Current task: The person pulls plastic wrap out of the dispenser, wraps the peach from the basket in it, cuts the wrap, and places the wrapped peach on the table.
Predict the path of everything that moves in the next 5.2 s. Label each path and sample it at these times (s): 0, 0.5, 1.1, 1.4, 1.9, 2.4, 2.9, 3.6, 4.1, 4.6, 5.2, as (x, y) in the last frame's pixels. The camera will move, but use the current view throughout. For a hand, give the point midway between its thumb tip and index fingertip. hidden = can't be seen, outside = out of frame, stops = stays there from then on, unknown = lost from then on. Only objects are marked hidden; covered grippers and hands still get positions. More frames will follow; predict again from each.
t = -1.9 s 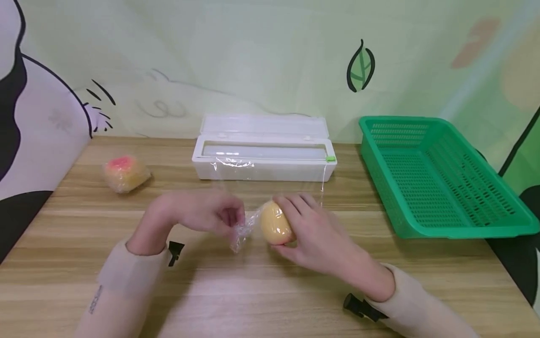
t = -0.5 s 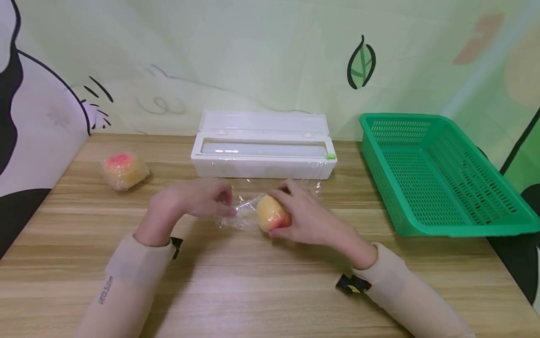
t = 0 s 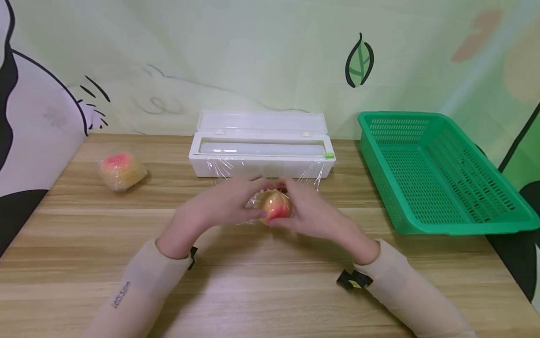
yellow and pink peach: (274, 207) (272, 200) (273, 195) (272, 193) (271, 192) (271, 191) (272, 191) (269, 183) (269, 179) (270, 173) (271, 165)
clear plastic wrap sheet: (266, 188) (269, 185) (273, 187) (280, 189) (280, 189) (280, 189) (280, 187) (269, 179) (269, 176) (269, 171) (270, 164)
left hand: (267, 199) (265, 198) (267, 191) (264, 191) (263, 190) (262, 190) (263, 190) (262, 176) (264, 169) (261, 160) (264, 169)
right hand: (267, 203) (273, 198) (278, 194) (294, 199) (301, 199) (301, 194) (306, 182) (272, 186) (272, 180) (273, 175) (274, 164)

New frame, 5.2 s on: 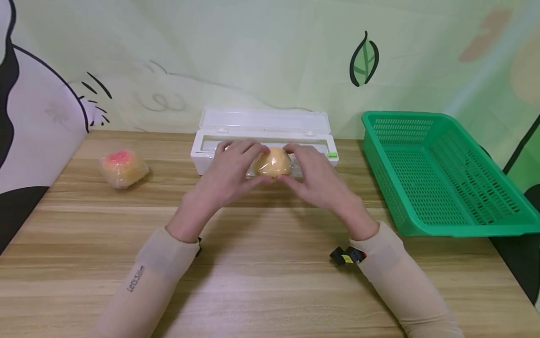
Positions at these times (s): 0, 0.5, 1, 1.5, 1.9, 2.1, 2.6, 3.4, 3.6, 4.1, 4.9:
yellow and pink peach: (273, 164) (272, 157) (270, 151) (271, 147) (269, 146) (268, 144) (270, 142) (272, 138) stops
clear plastic wrap sheet: (272, 163) (269, 155) (262, 149) (257, 147) (254, 146) (254, 145) (254, 142) (255, 134) stops
left hand: (266, 168) (263, 156) (254, 145) (234, 141) (224, 139) (216, 136) (215, 151) (215, 151) (216, 153) (219, 156) (220, 157)
right hand: (276, 163) (271, 168) (268, 160) (266, 154) (263, 152) (262, 151) (263, 149) (268, 140) stops

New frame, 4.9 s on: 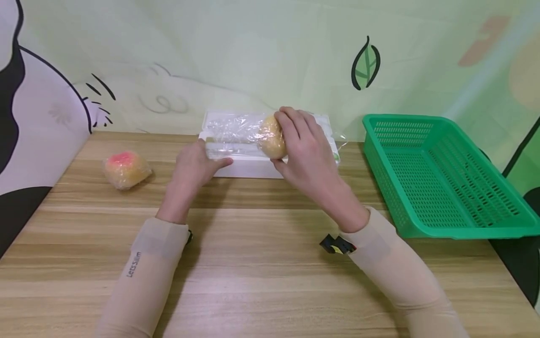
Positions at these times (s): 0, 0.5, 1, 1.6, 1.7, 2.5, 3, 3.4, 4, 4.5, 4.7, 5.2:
yellow and pink peach: (276, 136) (279, 136) (282, 140) (281, 167) (280, 171) (271, 203) (270, 203) (271, 204) (277, 204) stops
clear plastic wrap sheet: (259, 134) (263, 135) (266, 140) (264, 169) (262, 174) (259, 196) (258, 195) (263, 195) (284, 196) (289, 197) (324, 196) (324, 196)
left hand: (222, 159) (221, 158) (221, 157) (210, 156) (209, 158) (215, 152) (207, 149) (255, 182) (267, 200) (267, 194) (274, 183) (307, 159)
right hand: (272, 140) (275, 139) (279, 141) (277, 167) (276, 171) (268, 203) (265, 203) (267, 204) (314, 158) (317, 162) stops

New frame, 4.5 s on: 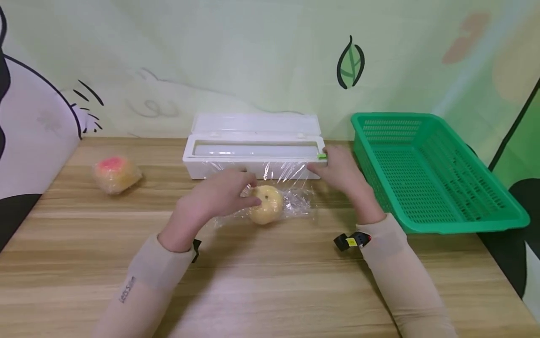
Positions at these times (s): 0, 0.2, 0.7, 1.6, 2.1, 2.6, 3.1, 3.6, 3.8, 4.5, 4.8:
clear plastic wrap sheet: (266, 193) (300, 192) stops
left hand: (257, 194) (263, 183) (297, 159) (317, 156) (312, 156) (311, 155) (299, 151) (273, 154) (254, 155) (210, 155) (197, 154)

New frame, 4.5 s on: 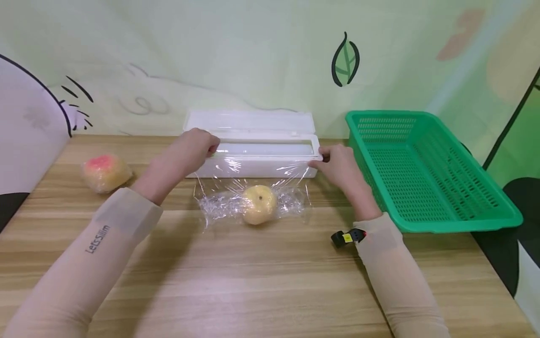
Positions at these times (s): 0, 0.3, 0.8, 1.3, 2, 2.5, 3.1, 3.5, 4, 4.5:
yellow and pink peach: (258, 205) (258, 205) (258, 205) (260, 200) (257, 194) (256, 193) (257, 192) (256, 196) (254, 199) (256, 204)
clear plastic wrap sheet: (255, 193) (255, 193) (255, 193) (270, 194) (265, 191) (264, 191) (264, 190) (262, 192) (254, 199) (252, 206)
left hand: (202, 153) (190, 153) (198, 153) (263, 199) (259, 193) (257, 195) (257, 189) (253, 189) (255, 182) (255, 186)
right hand: (305, 163) (306, 164) (304, 163) (306, 164) (302, 153) (287, 148) (271, 167) (264, 180) (257, 197) (253, 201)

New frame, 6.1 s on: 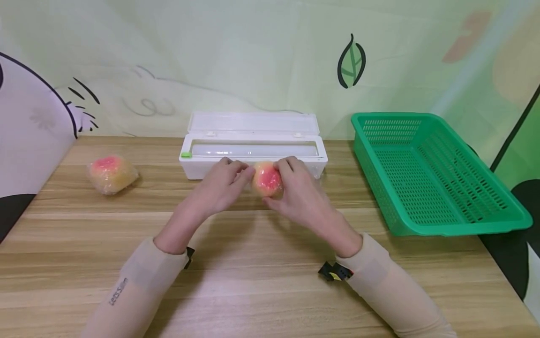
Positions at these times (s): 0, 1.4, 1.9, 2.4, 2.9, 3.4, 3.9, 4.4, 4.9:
yellow and pink peach: (267, 179) (257, 168) (244, 153) (251, 153) (258, 157) (262, 158) (265, 163) (268, 166) (265, 169)
clear plastic wrap sheet: (265, 179) (258, 168) (257, 148) (260, 148) (261, 154) (262, 156) (265, 161) (268, 164) (265, 167)
left hand: (252, 169) (256, 160) (241, 148) (245, 149) (253, 153) (255, 157) (260, 161) (263, 166) (268, 167)
right hand: (267, 184) (260, 173) (268, 165) (270, 160) (277, 156) (267, 161) (265, 166) (265, 170) (263, 170)

